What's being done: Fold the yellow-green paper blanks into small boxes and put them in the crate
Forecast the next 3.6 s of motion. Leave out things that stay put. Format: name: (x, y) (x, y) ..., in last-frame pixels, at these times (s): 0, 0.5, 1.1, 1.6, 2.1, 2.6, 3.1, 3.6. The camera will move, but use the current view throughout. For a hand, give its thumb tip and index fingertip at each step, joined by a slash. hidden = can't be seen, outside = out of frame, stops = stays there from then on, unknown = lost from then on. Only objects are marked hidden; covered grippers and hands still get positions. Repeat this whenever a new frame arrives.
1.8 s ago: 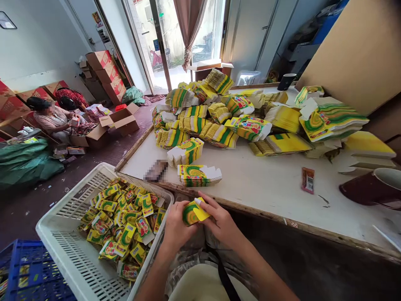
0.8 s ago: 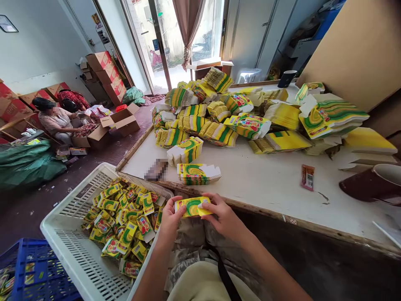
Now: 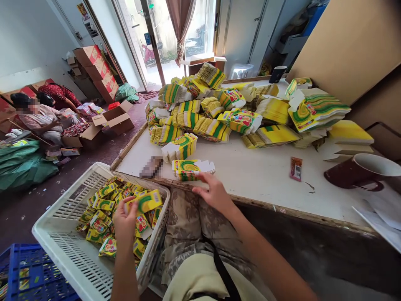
yellow-green paper box blank: (192, 166) (188, 170) (180, 196) (191, 206) (196, 217) (190, 206) (189, 203) (186, 199)
left hand: (141, 200)/(137, 198) (167, 201)/(164, 192) (176, 197)/(177, 192) (195, 223)/(190, 200) (197, 228)/(197, 205) (188, 217)/(185, 202) (182, 201)/(174, 198) (181, 199)/(176, 195)
right hand: (192, 188)/(192, 174) (194, 180)/(190, 170) (189, 203)/(186, 196) (196, 211)/(194, 197) (196, 214)/(190, 191) (198, 210)/(189, 203) (200, 206)/(191, 198) (197, 203)/(191, 197)

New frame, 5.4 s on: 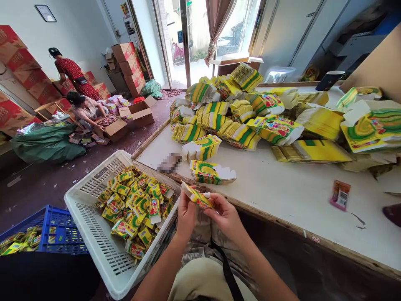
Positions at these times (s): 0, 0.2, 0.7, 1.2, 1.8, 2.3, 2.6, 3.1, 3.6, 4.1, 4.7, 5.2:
yellow-green paper box blank: (197, 196) (201, 195) (211, 207) (219, 218) (203, 205) (206, 212) (205, 210) (171, 201) (141, 204) stops
yellow-green paper box blank: (211, 170) (211, 170) (211, 170) (211, 170) (211, 170) (211, 170) (211, 170) (211, 170) (205, 167) (185, 196) (213, 198) (215, 213)
left hand: (193, 196)/(196, 193) (191, 196)/(193, 189) (213, 224)/(207, 195) (215, 231)/(219, 212) (207, 213)/(194, 196) (200, 212)/(197, 196) (198, 204)/(193, 191) (164, 197)/(160, 188) (181, 200)/(178, 193) (179, 187)/(187, 185) (196, 207)/(191, 181) (211, 225)/(209, 198)
right hand: (202, 207)/(201, 198) (217, 201)/(210, 198) (218, 204)/(226, 181) (216, 213)/(203, 197) (211, 211)/(208, 194) (214, 217)/(209, 211) (217, 220)/(210, 214) (207, 207)/(209, 189) (215, 176)/(213, 167) (195, 219)/(198, 199) (222, 200)/(212, 198) (211, 208)/(201, 196)

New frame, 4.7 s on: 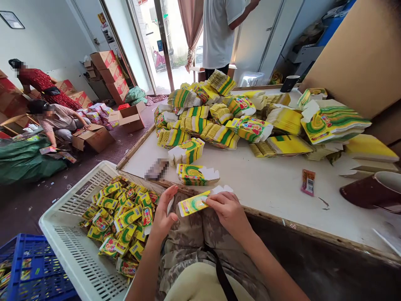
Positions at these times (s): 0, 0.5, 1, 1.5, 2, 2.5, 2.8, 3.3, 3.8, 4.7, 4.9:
yellow-green paper box blank: (199, 202) (202, 217) (198, 226) (193, 215) (198, 207) (197, 209) (193, 211) (188, 210) (190, 209) (131, 210) hidden
left hand: (183, 213)/(177, 188) (201, 229)/(196, 203) (201, 235)/(203, 221) (191, 208)/(187, 203) (189, 210)/(185, 204) (189, 205)/(185, 205) (189, 208)/(184, 205) (183, 206)/(177, 204) (184, 204)/(180, 202) (139, 202)/(133, 200) (180, 203)/(178, 198)
right hand: (208, 203)/(199, 202) (198, 213)/(188, 201) (194, 246)/(189, 205) (198, 217)/(189, 204) (217, 194)/(210, 191) (208, 206)/(203, 188) (203, 213)/(199, 190) (199, 217)/(190, 210) (199, 215)/(193, 209) (203, 180)/(201, 170) (201, 179)/(197, 170)

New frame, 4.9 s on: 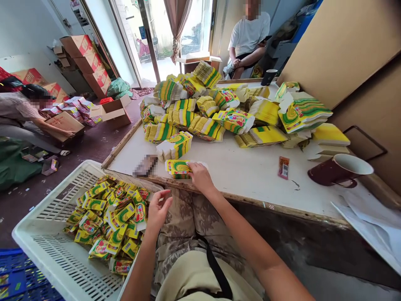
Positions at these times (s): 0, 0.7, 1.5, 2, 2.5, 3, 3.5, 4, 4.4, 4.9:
yellow-green paper box blank: (181, 166) (163, 197) (185, 205) (191, 212) (182, 207) (176, 205) (179, 205) (180, 204) (183, 207) hidden
left hand: (171, 198)/(168, 193) (160, 198)/(170, 191) (173, 221)/(171, 189) (193, 224)/(185, 197) (185, 213)/(175, 194) (169, 204)/(163, 198) (175, 199)/(168, 192) (175, 197)/(170, 191) (177, 201)/(174, 198) unknown
right hand: (191, 174)/(186, 165) (171, 210)/(173, 198) (193, 201)/(186, 205) (189, 201)/(183, 193) (186, 211)/(174, 199) (189, 211)/(182, 205) (190, 216)/(185, 209) (191, 213)/(187, 208) (181, 216)/(186, 193) (189, 172)/(187, 163)

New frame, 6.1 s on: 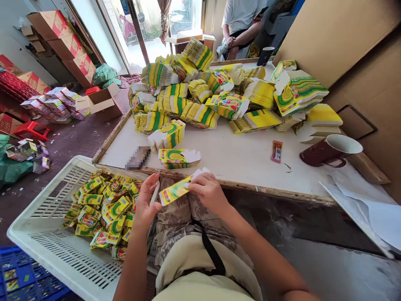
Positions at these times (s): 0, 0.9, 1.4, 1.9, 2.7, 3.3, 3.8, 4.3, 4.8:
yellow-green paper box blank: (179, 189) (179, 200) (174, 197) (180, 195) hidden hidden hidden hidden hidden
yellow-green paper box blank: (178, 156) (178, 156) (178, 156) (178, 156) (175, 156) (149, 194) (171, 190) (181, 192) (182, 200)
left hand: (166, 202)/(160, 177) (185, 206)/(176, 186) (168, 193)/(163, 188) (172, 191)/(166, 186) unknown
right hand: (186, 189)/(183, 193) (182, 200)/(172, 186) (184, 204)/(178, 197) (186, 207)/(185, 198) (183, 162)/(180, 153) (161, 215)/(163, 194) (186, 188)/(184, 192) (186, 189)/(185, 173) (183, 202)/(175, 183)

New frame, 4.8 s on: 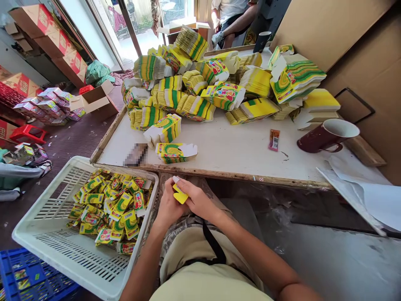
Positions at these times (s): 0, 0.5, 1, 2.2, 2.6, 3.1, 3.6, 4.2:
yellow-green paper box blank: (180, 194) (174, 185) (172, 188) hidden hidden hidden hidden hidden
yellow-green paper box blank: (175, 150) (175, 150) (175, 150) (169, 154) (152, 185) (178, 186) (182, 190) (178, 196)
left hand: (185, 199)/(176, 180) (167, 185)/(159, 179) (166, 185)/(159, 180) (155, 188)/(150, 180) (144, 182)/(153, 178) (168, 207)/(163, 175) (188, 200)/(177, 178) (184, 197)/(167, 176)
right hand: (181, 195)/(173, 178) (185, 191)/(178, 187) (184, 196)/(179, 191) (177, 167)/(174, 153) (162, 205)/(162, 185) (187, 184)/(181, 189) (178, 184)/(174, 174) (180, 195)/(171, 182)

